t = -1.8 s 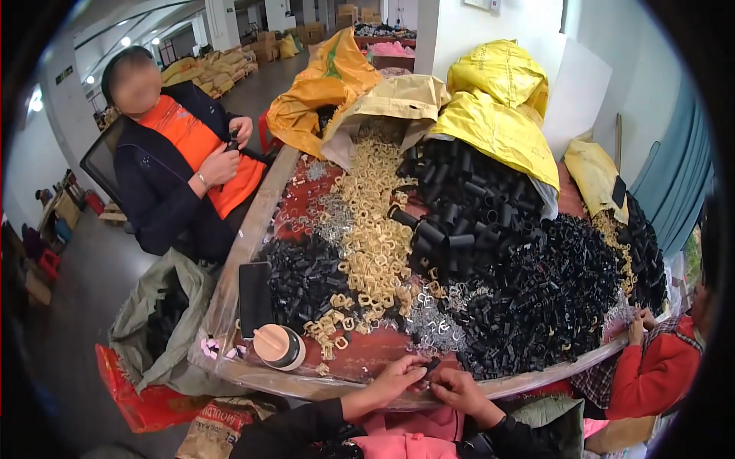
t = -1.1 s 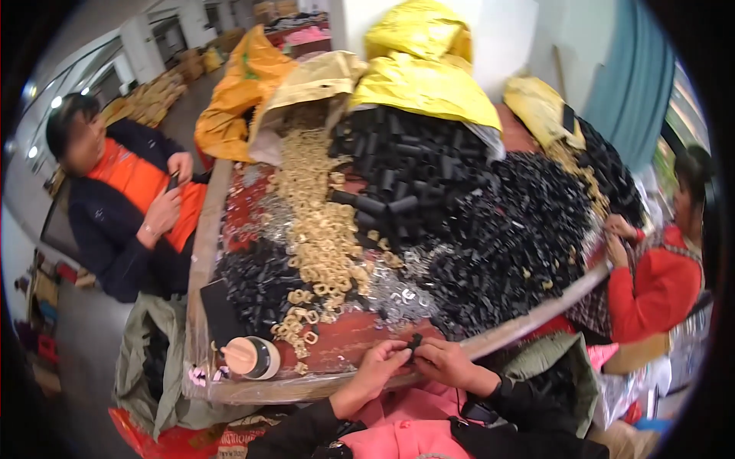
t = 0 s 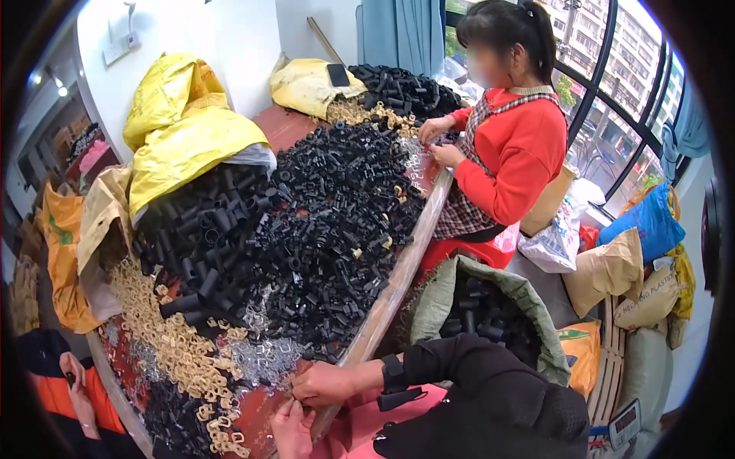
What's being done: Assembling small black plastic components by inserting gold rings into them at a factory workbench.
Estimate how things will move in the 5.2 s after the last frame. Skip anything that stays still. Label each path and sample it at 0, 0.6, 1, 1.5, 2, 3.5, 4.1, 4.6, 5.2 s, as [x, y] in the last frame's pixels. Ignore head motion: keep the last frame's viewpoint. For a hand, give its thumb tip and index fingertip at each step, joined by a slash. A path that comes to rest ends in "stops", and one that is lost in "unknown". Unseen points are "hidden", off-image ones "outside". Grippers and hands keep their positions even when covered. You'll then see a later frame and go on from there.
black plastic inner core: [294, 398] [279, 391] [282, 399] [290, 404] [272, 401] [280, 399] [274, 395] [270, 398] [281, 397]
left hand: [295, 404]/[297, 399] [270, 402]/[280, 391] [274, 408]/[285, 398] [280, 410]/[289, 401] [266, 411]/[274, 402] [277, 408]/[283, 398] [270, 405]/[273, 394] [267, 409]/[271, 396] [278, 406]/[285, 394]
right hand: [306, 403]/[309, 396] [314, 356]/[308, 352] [318, 348]/[303, 342] [321, 411]/[292, 409] [274, 345]/[261, 336] [289, 396]/[295, 396] [292, 388]/[291, 388] [288, 388]/[291, 385] [289, 395]/[286, 392]

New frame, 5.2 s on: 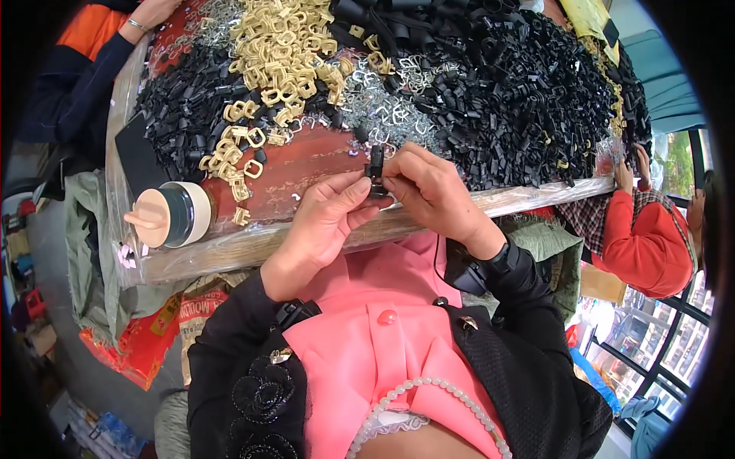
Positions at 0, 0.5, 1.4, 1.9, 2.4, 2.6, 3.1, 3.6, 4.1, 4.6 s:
black plastic inner core: [376, 173] [378, 181] [371, 176] [371, 175] [386, 183] [387, 187] [378, 191] [374, 185] [355, 175] [347, 168]
left hand: [361, 180]/[378, 174] [361, 187]/[374, 183] [356, 187]/[367, 177] [351, 186]/[371, 174] [368, 192]/[382, 179] [372, 194]/[384, 183] [368, 202]/[378, 192] [351, 203]/[360, 191] [340, 185]/[351, 178] [331, 175]/[348, 171]
right hand: [390, 181]/[393, 175] [391, 186]/[395, 181] [398, 183]/[400, 181] [398, 186]/[401, 188] [400, 194]/[406, 192] [399, 198]/[404, 195] [393, 203]/[398, 198] [383, 203]/[397, 192] [420, 179]/[426, 163] [462, 142]/[467, 133]

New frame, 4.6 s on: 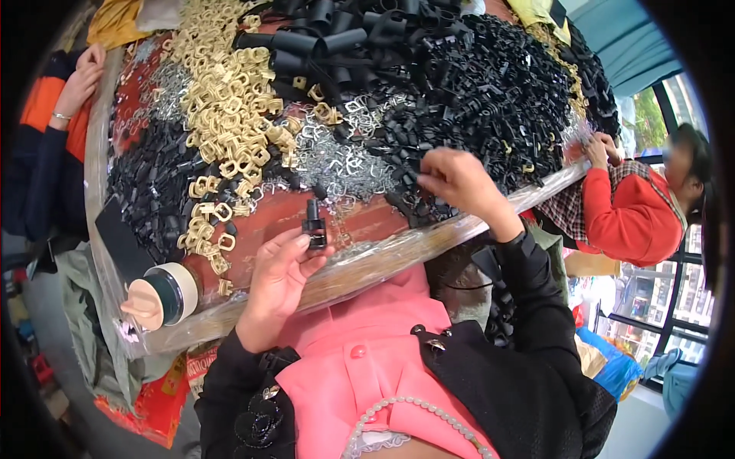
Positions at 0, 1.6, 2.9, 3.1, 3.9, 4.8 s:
black plastic inner core: [315, 226] [318, 237] [317, 229] [314, 227] [333, 226] [319, 235]
gold plastic ring clip: hidden hidden [346, 141] [339, 153] [337, 237] [321, 244]
left hand: [301, 237]/[316, 228] [305, 251]/[320, 238] [308, 246]/[320, 232] [306, 240]/[317, 226] [323, 248]/[331, 231] [312, 244]/[322, 237]
right hand: [424, 174]/[427, 164] [341, 121]/[338, 107] [351, 129]/[348, 136] [347, 141]/[343, 147] [346, 223]/[345, 231] [385, 143]/[387, 138]

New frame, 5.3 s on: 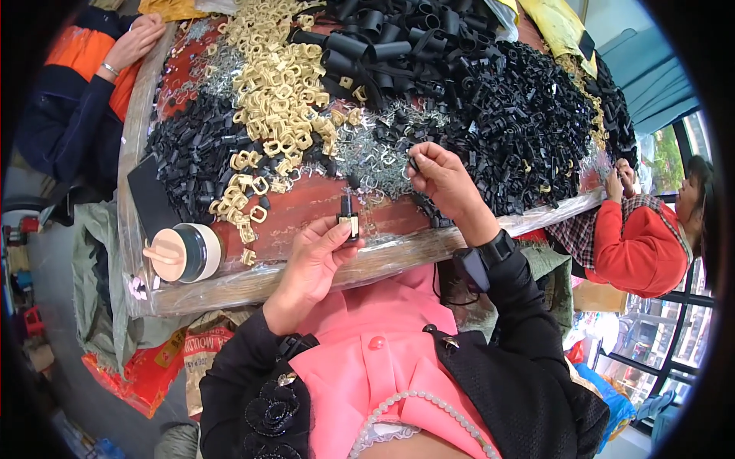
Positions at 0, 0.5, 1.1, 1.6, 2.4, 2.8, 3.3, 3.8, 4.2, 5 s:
black plastic inner core: [351, 218] [358, 215] [354, 234] [333, 214] [344, 219] [349, 220] [366, 225] [363, 227] [370, 236] [351, 224]
gold plastic ring clip: [353, 227] [360, 225] [341, 223] [327, 221] [339, 226] [340, 223] [355, 230] [362, 235] [367, 240] [353, 223]
small black plastic piece: [413, 164] [376, 210] hidden hidden hidden hidden hidden hidden hidden hidden
black plastic tube sleeve: hidden hidden hidden hidden [432, 107] [500, 111] [422, 215] [394, 231] [392, 234] [387, 241]
right hand: [419, 155]/[412, 155] [386, 205]/[373, 193] [357, 240]/[354, 215] [379, 105]/[375, 82] [429, 116]/[437, 92] [507, 110]/[503, 92] [424, 204]/[404, 198] [395, 235]/[384, 222] [391, 225]/[389, 224] [418, 225]/[367, 189]

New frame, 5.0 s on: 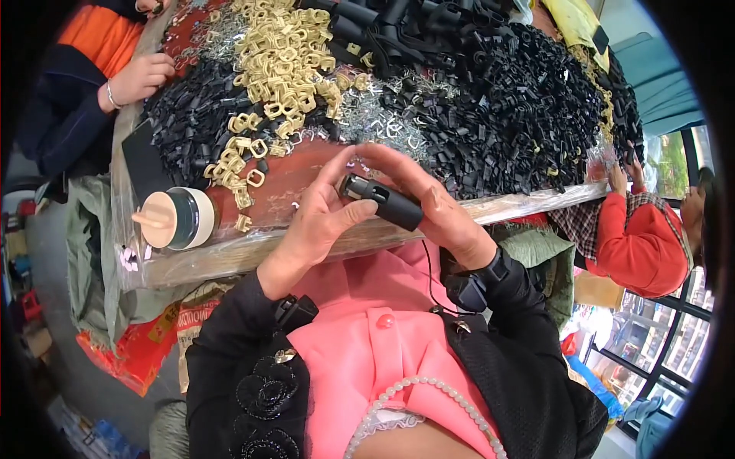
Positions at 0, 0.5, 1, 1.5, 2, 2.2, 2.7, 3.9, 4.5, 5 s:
black plastic inner core: [356, 187] [368, 189] [373, 188] [371, 187] hidden hidden hidden hidden hidden hidden
black plastic tube sleeve: [394, 207] [398, 212] [398, 212] [394, 207] [406, 211] [469, 231] hidden hidden hidden hidden
black plastic inner core: hidden hidden hidden hidden hidden hidden hidden [369, 191] [347, 175] [367, 161]
left hand: [374, 206]/[357, 152] [380, 212]/[360, 161] [379, 208]/[364, 167] [373, 201]/[356, 161] [385, 204]/[370, 164] [401, 217]/[398, 182] [392, 178]/[393, 162] [362, 189]/[376, 182] [361, 184]/[354, 177] [380, 167]/[370, 155]
right hand: [430, 188]/[375, 151] [441, 194]/[366, 163] [443, 196]/[374, 162] [439, 192]/[371, 165] [443, 202]/[384, 179] [495, 215]/[455, 205] [529, 219]/[531, 198] [372, 211]/[367, 179] [383, 172]/[387, 166] [386, 155]/[390, 154]

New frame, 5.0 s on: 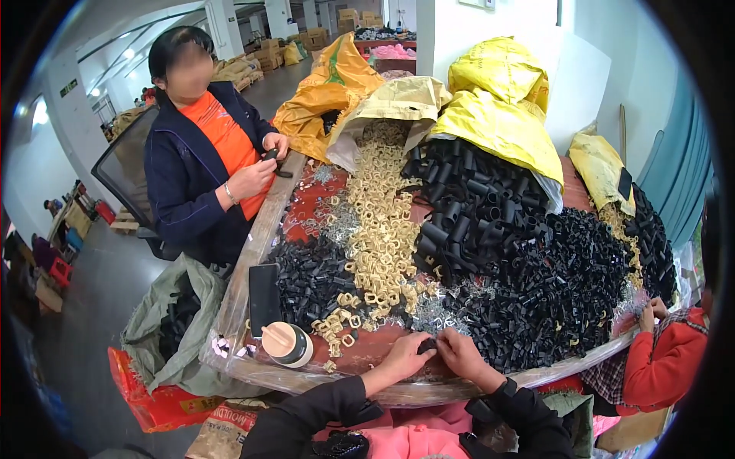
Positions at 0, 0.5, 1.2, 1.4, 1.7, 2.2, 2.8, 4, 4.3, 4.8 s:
black plastic inner core: [426, 345] [421, 345] [408, 354] [407, 356] [411, 357] [408, 358] [424, 352] [433, 371] [437, 364] [430, 351]
left hand: [434, 351]/[429, 341] [433, 349]/[426, 342] [422, 358]/[419, 354] [422, 357]/[421, 348] [427, 354]/[423, 351] [425, 355]/[423, 353] [418, 349]/[427, 351] [429, 371]/[438, 369] [429, 365]/[438, 365] [420, 352]/[432, 354]
right hand: [440, 343]/[443, 342] [440, 349]/[441, 352] [428, 352]/[427, 360] [425, 354]/[425, 363] [426, 352]/[425, 359] [431, 355]/[427, 361] [437, 361]/[439, 359] [440, 377]/[441, 372] [442, 369]/[446, 365] [465, 326]/[468, 323]

